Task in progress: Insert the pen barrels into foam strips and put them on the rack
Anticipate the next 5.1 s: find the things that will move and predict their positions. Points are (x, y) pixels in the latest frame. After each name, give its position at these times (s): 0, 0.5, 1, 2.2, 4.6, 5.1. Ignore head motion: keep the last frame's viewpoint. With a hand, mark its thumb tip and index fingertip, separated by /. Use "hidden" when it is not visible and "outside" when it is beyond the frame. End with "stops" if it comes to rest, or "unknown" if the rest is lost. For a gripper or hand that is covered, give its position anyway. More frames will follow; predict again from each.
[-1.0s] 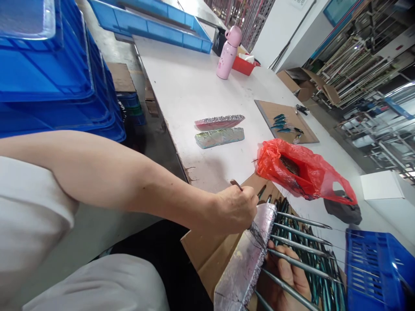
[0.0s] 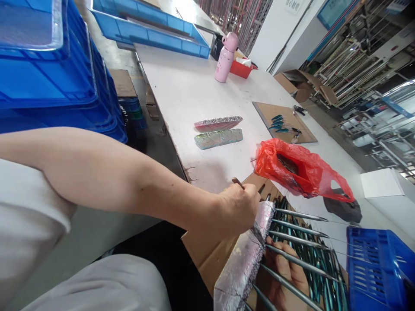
pink foil-wrapped foam strip with pen barrels: (245, 257) (245, 258) (245, 258) (247, 260) outside hidden
needle-nose pliers: (255, 231) (255, 231) (256, 231) (253, 228) (226, 163) hidden
left hand: (228, 216)/(237, 213) (239, 214)/(242, 211) (238, 215)/(241, 210) (240, 215)/(242, 210) (302, 237)/(306, 222) unknown

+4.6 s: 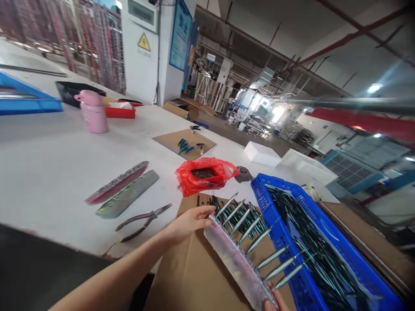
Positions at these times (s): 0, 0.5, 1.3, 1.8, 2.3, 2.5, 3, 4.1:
pink foil-wrapped foam strip with pen barrels: (239, 264) outside hidden hidden hidden hidden hidden hidden

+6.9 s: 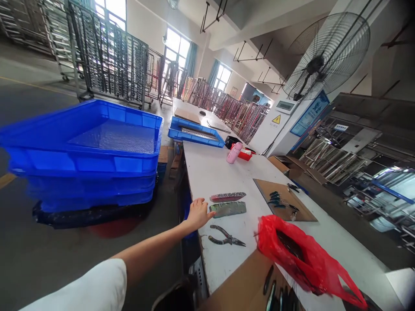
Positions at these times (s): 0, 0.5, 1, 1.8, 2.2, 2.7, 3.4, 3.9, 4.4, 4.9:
greenish foil-wrapped foam strip: (228, 209) (234, 216) (237, 263) outside outside outside outside outside outside outside
left hand: (214, 212)/(208, 207) (222, 222)/(220, 212) (214, 276)/(216, 266) outside (255, 289)/(257, 296) outside outside outside outside outside

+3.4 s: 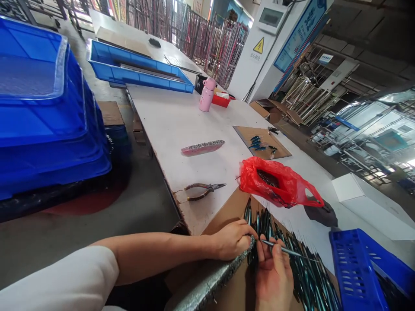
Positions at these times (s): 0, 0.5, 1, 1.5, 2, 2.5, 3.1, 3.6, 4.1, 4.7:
greenish foil-wrapped foam strip: (217, 278) (215, 283) (214, 288) (213, 290) (214, 289) (213, 290) (208, 285) (215, 276) (218, 271) (219, 270)
shiny teal pen barrel: (282, 249) (275, 249) (275, 250) (275, 251) (280, 258) (281, 256) (269, 237) (264, 217) (267, 223) (267, 226)
shiny teal pen barrel: hidden hidden hidden hidden hidden hidden hidden (276, 284) (270, 265) (262, 242)
left hand: (247, 237)/(257, 238) (248, 241)/(258, 240) (249, 242)/(258, 240) (249, 243)/(257, 241) (250, 244)/(257, 241) (250, 243)/(257, 242) (243, 229)/(251, 229) (240, 213)/(247, 217) (243, 216)/(248, 219) (245, 218)/(248, 221)
right hand: (278, 247)/(278, 244) (272, 248)/(273, 245) (271, 249)/(271, 245) (272, 249)/(272, 246) (270, 253)/(274, 251) (267, 249)/(268, 248) (294, 269)/(296, 262) (284, 298)/(278, 277) unknown

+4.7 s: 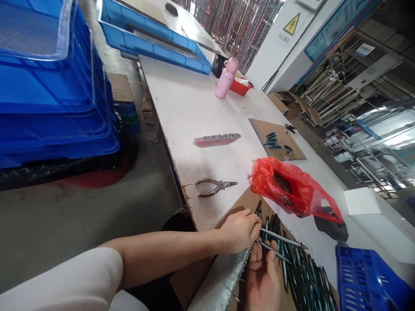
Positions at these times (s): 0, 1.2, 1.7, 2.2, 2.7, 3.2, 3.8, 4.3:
greenish foil-wrapped foam strip: (226, 276) (227, 277) (226, 277) (220, 282) (223, 277) (226, 278) stops
shiny teal pen barrel: (283, 238) (282, 240) (283, 240) (281, 231) (278, 223) (281, 231) stops
shiny teal pen barrel: (274, 252) (284, 255) (283, 254) (280, 243) (279, 235) (282, 245) stops
shiny teal pen barrel: hidden hidden hidden hidden (283, 291) (286, 286) (273, 263) (272, 261)
left hand: (259, 225)/(260, 227) (261, 227)/(259, 230) (260, 226)/(259, 229) (256, 221)/(261, 225) (253, 216)/(260, 219) (257, 220)/(261, 224) stops
right hand: (272, 251)/(272, 243) (275, 251)/(277, 244) (272, 249)/(273, 243) (289, 272)/(288, 254) (280, 294)/(287, 289) (280, 279)/(277, 269) (269, 257)/(268, 250) (268, 256)/(267, 249)

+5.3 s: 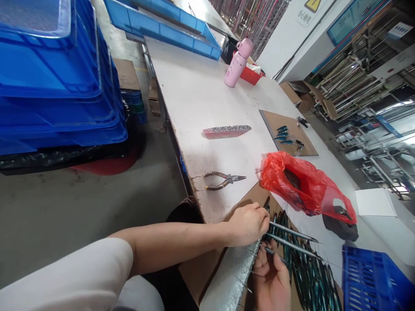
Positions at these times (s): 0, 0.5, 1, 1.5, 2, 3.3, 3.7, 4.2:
shiny teal pen barrel: (292, 232) (293, 232) (293, 232) (292, 232) (292, 232) (291, 227) (290, 221) (290, 223)
shiny teal pen barrel: (292, 245) (293, 246) (293, 246) (292, 245) (292, 245) (290, 240) (290, 233) (289, 236)
shiny teal pen barrel: (271, 251) (273, 253) (279, 258) (273, 253) (284, 261) (289, 255) (286, 249) (288, 251)
right hand: (274, 252)/(273, 244) (274, 250)/(273, 242) (277, 253)/(276, 244) (274, 251)/(273, 243) (279, 255)/(279, 247) (275, 246)/(273, 237) (295, 283)/(296, 272) (282, 299)/(284, 291)

